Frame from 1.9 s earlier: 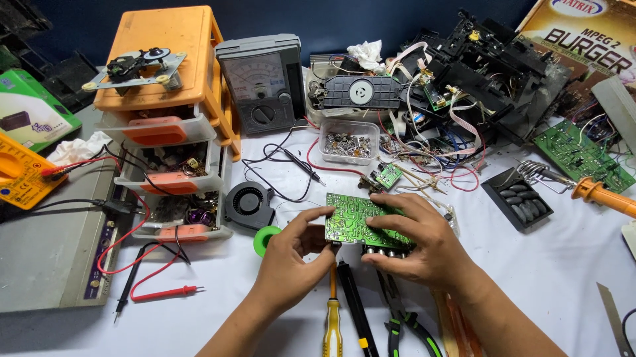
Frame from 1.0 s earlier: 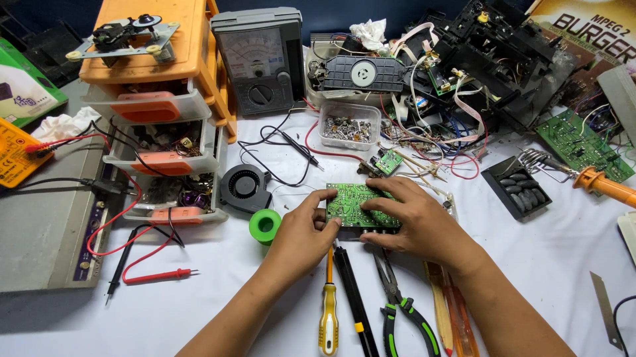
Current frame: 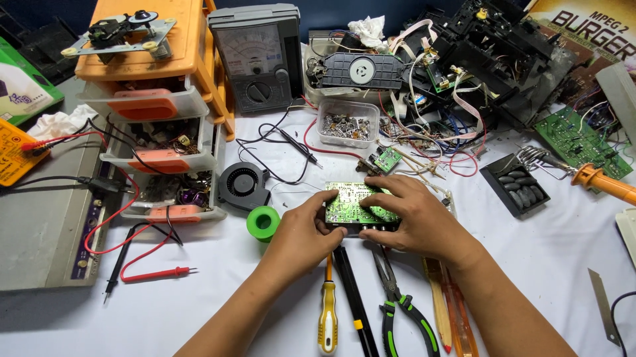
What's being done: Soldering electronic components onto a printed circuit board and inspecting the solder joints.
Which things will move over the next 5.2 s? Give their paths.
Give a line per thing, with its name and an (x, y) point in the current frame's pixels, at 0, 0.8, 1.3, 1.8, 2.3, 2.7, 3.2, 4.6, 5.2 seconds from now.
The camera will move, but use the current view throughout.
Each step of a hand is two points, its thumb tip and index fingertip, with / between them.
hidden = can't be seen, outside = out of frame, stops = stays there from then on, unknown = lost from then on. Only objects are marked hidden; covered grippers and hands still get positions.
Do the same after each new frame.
green circuit board with RCA jacks: (361, 204) (361, 203) (374, 207) (371, 218) (372, 216) (371, 218) (365, 218) (347, 205) (349, 166)
left hand: (339, 233)/(334, 194) (339, 225)/(338, 193) (352, 222)/(349, 198) (344, 239)/(346, 222) (343, 231)/(334, 202) (344, 229)/(342, 195) (345, 235)/(336, 191) (313, 239)/(316, 241) (310, 196)/(321, 201)
right hand: (362, 233)/(362, 206) (362, 231)/(362, 205) (375, 234)/(374, 205) (376, 251)/(373, 216) (367, 259)/(370, 203) (377, 230)/(372, 216) (374, 233)/(370, 218) (461, 230)/(458, 212) outside

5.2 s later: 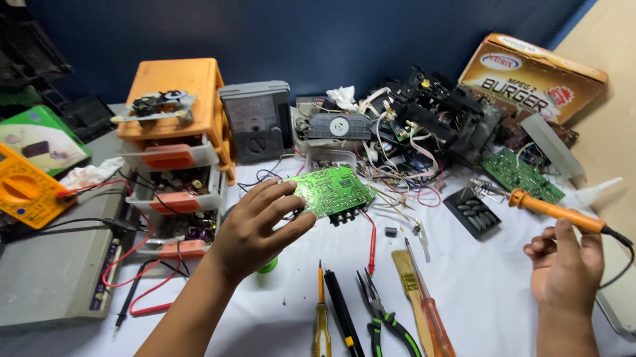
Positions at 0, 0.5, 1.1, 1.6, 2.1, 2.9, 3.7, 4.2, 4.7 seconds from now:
green circuit board with RCA jacks: (330, 191) (329, 164) (329, 160) (331, 165) stops
orange soldering iron: (528, 202) (559, 211) (563, 128) (416, 170) (399, 184) (394, 186) stops
left hand: (302, 216)/(311, 218) (307, 187)/(310, 191) (311, 182)/(312, 182) (311, 187)/(311, 187) (313, 188)/(312, 189) (307, 186)/(307, 189) stops
right hand: (562, 217)/(568, 215) (589, 213)/(579, 212) (570, 150)/(573, 132) (420, 169)/(420, 164) (404, 183)/(403, 180) (399, 187)/(398, 184) stops

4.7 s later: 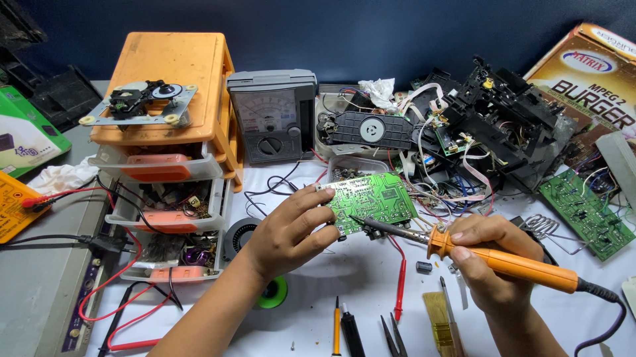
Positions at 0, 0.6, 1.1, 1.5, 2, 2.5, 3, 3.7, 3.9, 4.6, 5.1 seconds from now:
green circuit board with RCA jacks: (369, 202) (368, 202) (369, 202) (369, 202) (371, 205) (368, 205) (363, 205) (361, 229) (360, 227) stops
orange soldering iron: (453, 247) (452, 244) (454, 242) (471, 241) (519, 239) (526, 242) (527, 241) (561, 250) stops
left hand: (335, 227)/(333, 232) (334, 227)/(333, 231) (335, 227)/(333, 232) (333, 227)/(333, 232) (335, 229)/(332, 234) (338, 228)/(331, 229) (339, 225)/(334, 224) (341, 235)/(341, 239) (331, 232)/(331, 238) (309, 232)/(327, 229) (310, 237)/(337, 233)
right hand: (458, 251)/(458, 244) (458, 246)/(458, 241) (461, 243)/(459, 239) (480, 243)/(479, 237) (538, 248)/(537, 237) (544, 252)/(547, 243) (550, 252)/(551, 240) (588, 263)/(587, 249) (592, 267)/(592, 252) (590, 266)/(590, 252) (597, 265)/(597, 255)

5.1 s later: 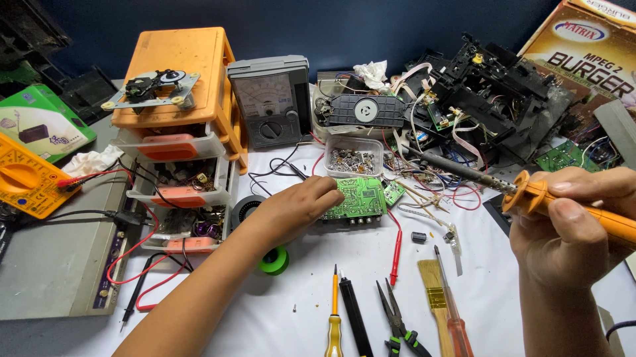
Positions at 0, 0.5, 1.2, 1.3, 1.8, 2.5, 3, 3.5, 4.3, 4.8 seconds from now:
orange soldering iron: (535, 198) (543, 199) (510, 194) (495, 194) (419, 218) (401, 233) (395, 235) stops
left hand: (310, 209)/(334, 204) (299, 207)/(322, 196) (294, 220)/(293, 221) (293, 220)/(293, 221) (308, 205)/(309, 204) (311, 216)/(304, 215) stops
right hand: (562, 207)/(564, 198) (574, 210)/(572, 200) (531, 201)/(535, 191) (512, 198)/(516, 190) (424, 218)/(427, 216) (404, 234)/(407, 230) (397, 236)/(400, 231) stops

